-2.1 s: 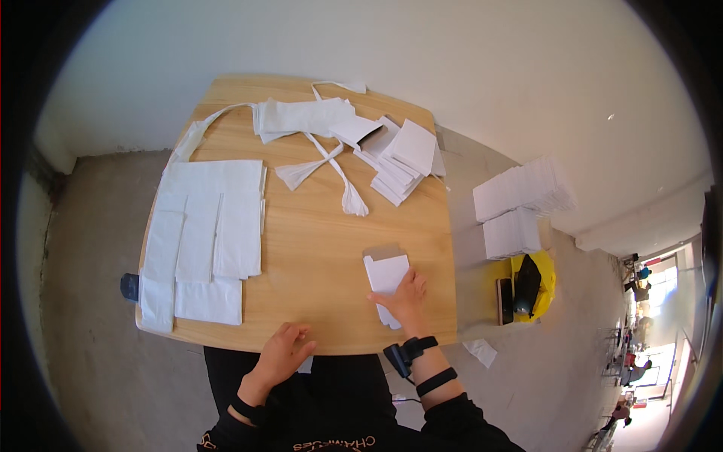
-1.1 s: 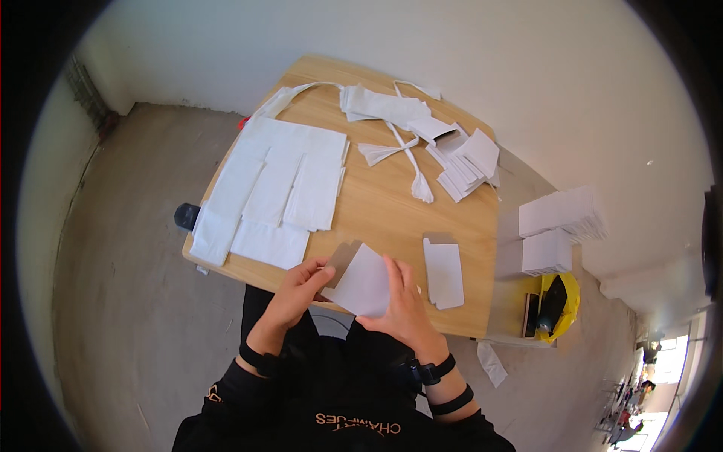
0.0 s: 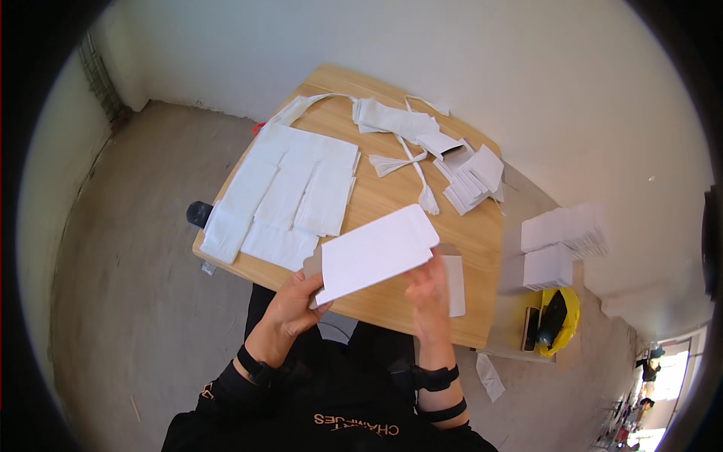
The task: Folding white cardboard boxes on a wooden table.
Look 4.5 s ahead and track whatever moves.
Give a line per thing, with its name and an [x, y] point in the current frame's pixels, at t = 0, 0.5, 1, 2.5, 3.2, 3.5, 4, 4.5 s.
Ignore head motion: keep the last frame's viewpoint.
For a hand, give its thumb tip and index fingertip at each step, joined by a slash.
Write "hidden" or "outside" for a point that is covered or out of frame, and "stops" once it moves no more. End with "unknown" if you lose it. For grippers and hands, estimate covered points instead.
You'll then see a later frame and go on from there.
white cardboard box: [373, 253] [410, 271] [404, 273] [348, 293] [390, 277] [391, 278] [372, 282] [367, 279]
left hand: [327, 269]/[333, 265] [365, 297]/[366, 279] [358, 308]/[363, 270] [324, 259]/[341, 267] [370, 346]/[371, 271] [358, 328]/[366, 277] [352, 313]/[350, 274] [376, 331]/[365, 277]
right hand: [401, 289]/[436, 244] [414, 296]/[400, 238] [418, 287]/[390, 247] [376, 269]/[377, 259] [419, 263]/[380, 251] [427, 263]/[383, 250] [392, 272]/[363, 262] [384, 273]/[352, 265]

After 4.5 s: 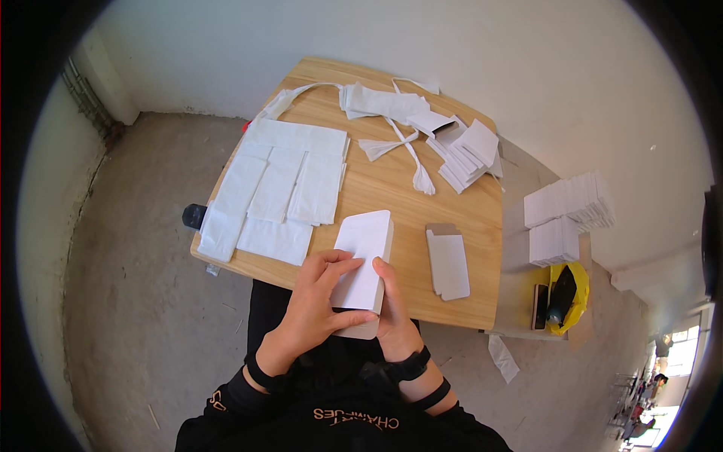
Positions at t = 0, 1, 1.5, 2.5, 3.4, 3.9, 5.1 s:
white cardboard box: [363, 266] [370, 260] [388, 259] [395, 257] [385, 255] [386, 256] [499, 140]
left hand: [374, 319]/[359, 264] [363, 298]/[356, 279] [367, 297]/[373, 285] [361, 293]/[367, 281] [363, 295]/[362, 281] [366, 293]/[359, 280] [322, 295]/[318, 278]
right hand: [379, 258]/[348, 252] [394, 251]/[353, 246] [415, 251]/[381, 239] [423, 250]/[388, 237] [418, 247]/[370, 236] [415, 250]/[371, 237] [479, 142]/[505, 157]

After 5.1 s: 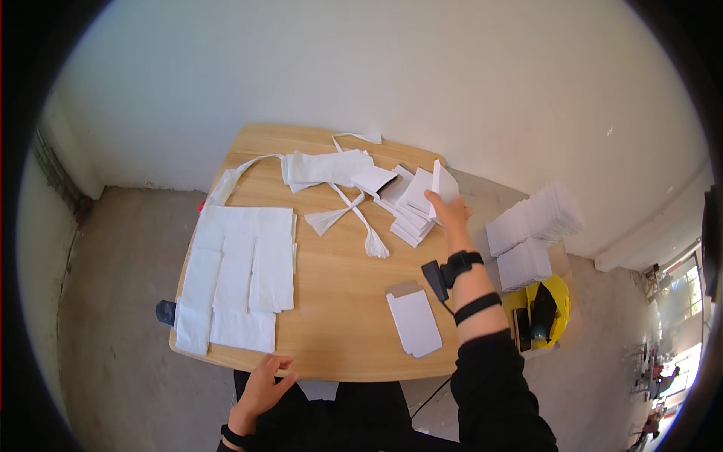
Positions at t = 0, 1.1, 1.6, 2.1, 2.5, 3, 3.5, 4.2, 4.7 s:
white cardboard box: [413, 320] [412, 316] [404, 322] [392, 330] [375, 338] [367, 375] [360, 395] [350, 382] [336, 367]
left hand: [296, 377]/[290, 362] [306, 387]/[299, 369] [326, 396]/[322, 374] [371, 368]/[358, 342] [372, 347]/[344, 314] [362, 373]/[346, 328] [351, 381]/[330, 361] [334, 353]/[334, 338] [301, 336]/[308, 326]
right hand: [425, 193]/[456, 198] [396, 333]/[430, 306] [399, 333]/[429, 302] [400, 320]/[406, 316] [372, 337]/[367, 324] [375, 360]/[345, 344] [360, 381]/[327, 365] [351, 363]/[338, 352] [346, 362]/[353, 371]

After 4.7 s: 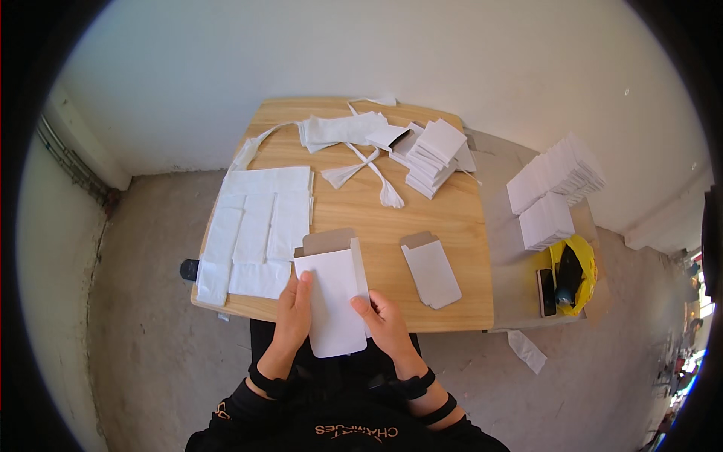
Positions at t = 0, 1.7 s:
white cardboard box: [333, 296] [346, 317]
left hand: [307, 274]/[317, 267] [330, 317]/[314, 265]
right hand: [351, 301]/[360, 314] [380, 309]/[385, 265]

